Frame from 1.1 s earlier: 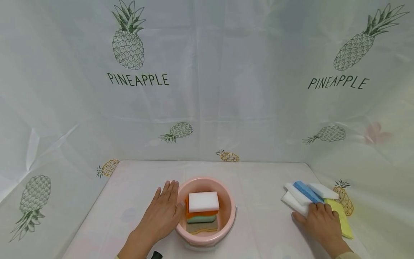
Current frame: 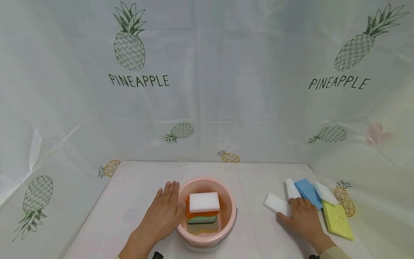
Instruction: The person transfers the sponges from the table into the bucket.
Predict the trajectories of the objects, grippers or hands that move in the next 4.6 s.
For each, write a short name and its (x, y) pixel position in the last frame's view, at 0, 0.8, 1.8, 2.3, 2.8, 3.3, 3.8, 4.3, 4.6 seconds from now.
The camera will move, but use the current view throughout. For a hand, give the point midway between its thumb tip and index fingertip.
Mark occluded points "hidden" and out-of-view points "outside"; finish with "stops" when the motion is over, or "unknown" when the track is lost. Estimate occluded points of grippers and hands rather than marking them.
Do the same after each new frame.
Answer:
white foam sponge: (278, 204) (246, 182) (206, 190) (203, 196) stops
right hand: (288, 212) (255, 187) (213, 194) (209, 198) (209, 200) (210, 202) (209, 201) (240, 181) (264, 183)

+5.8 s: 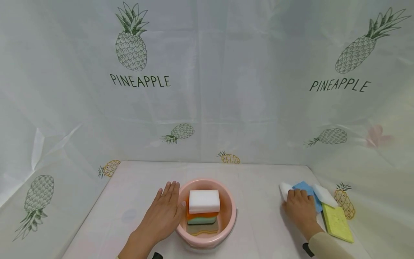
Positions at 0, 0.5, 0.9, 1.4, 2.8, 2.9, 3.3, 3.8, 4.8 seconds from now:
white foam sponge: (287, 192) (275, 198) (277, 200) (276, 200) (228, 182) (220, 188) (204, 208) (204, 215) (204, 226)
right hand: (293, 205) (280, 209) (286, 212) (285, 212) (238, 188) (230, 193) (214, 211) (214, 218) (221, 208)

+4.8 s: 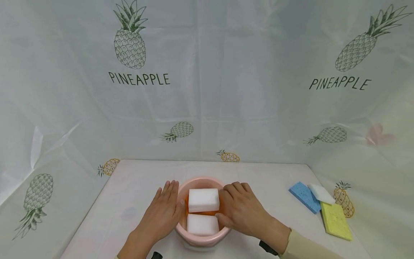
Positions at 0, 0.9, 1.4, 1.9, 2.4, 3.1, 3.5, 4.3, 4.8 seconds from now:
white foam sponge: (322, 194) (322, 194) (322, 194) (322, 194) (320, 191) (318, 189) (316, 188) (292, 182) (270, 179)
right hand: (220, 207) (263, 180) (300, 181) (321, 195) (329, 202) (330, 202) (329, 201) (304, 193) (281, 186)

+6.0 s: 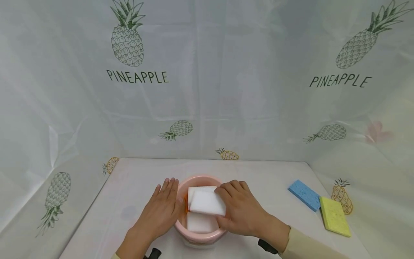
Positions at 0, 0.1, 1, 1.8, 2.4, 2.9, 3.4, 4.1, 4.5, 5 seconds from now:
white foam sponge: (208, 203) (206, 206) (205, 220) stops
blue sponge: (305, 196) (305, 196) (305, 196) (305, 196) (305, 196) (305, 196) (306, 195) (305, 194) (304, 194) (290, 188)
yellow sponge: (335, 216) (335, 216) (335, 216) (335, 216) (335, 216) (335, 216) (335, 216) (335, 216) (335, 216) (319, 220)
right hand: (218, 207) (216, 210) (213, 214) (232, 199) (274, 187) (306, 195) (317, 203) (318, 203) (317, 204) (303, 196)

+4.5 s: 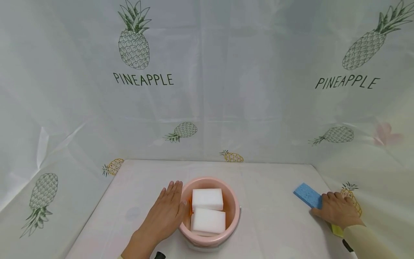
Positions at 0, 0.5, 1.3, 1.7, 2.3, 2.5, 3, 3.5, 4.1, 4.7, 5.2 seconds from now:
blue sponge: (310, 197) (295, 191) (266, 183) (255, 178) (224, 183) (212, 198) (206, 214) stops
yellow sponge: (338, 229) (325, 223) (306, 197) (300, 197) (291, 196) stops
right hand: (324, 208) (310, 199) (278, 189) (266, 184) (235, 189) (224, 204) (216, 219) (217, 220) (218, 200) (241, 176) (272, 179)

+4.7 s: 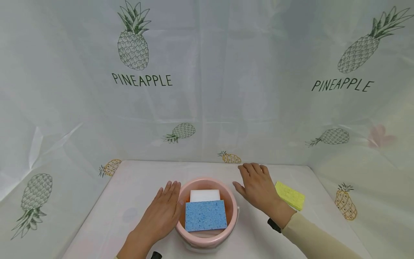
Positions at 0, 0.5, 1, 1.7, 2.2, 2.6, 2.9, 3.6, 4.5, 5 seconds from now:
yellow sponge: (290, 195) (290, 195) (290, 195) (290, 196) (291, 196) (291, 195) (288, 194) (273, 185) (253, 177) (240, 175)
right hand: (239, 177) (269, 179) (291, 186) (300, 199) (301, 202) (300, 202) (297, 200) (282, 190) (264, 180) (249, 178)

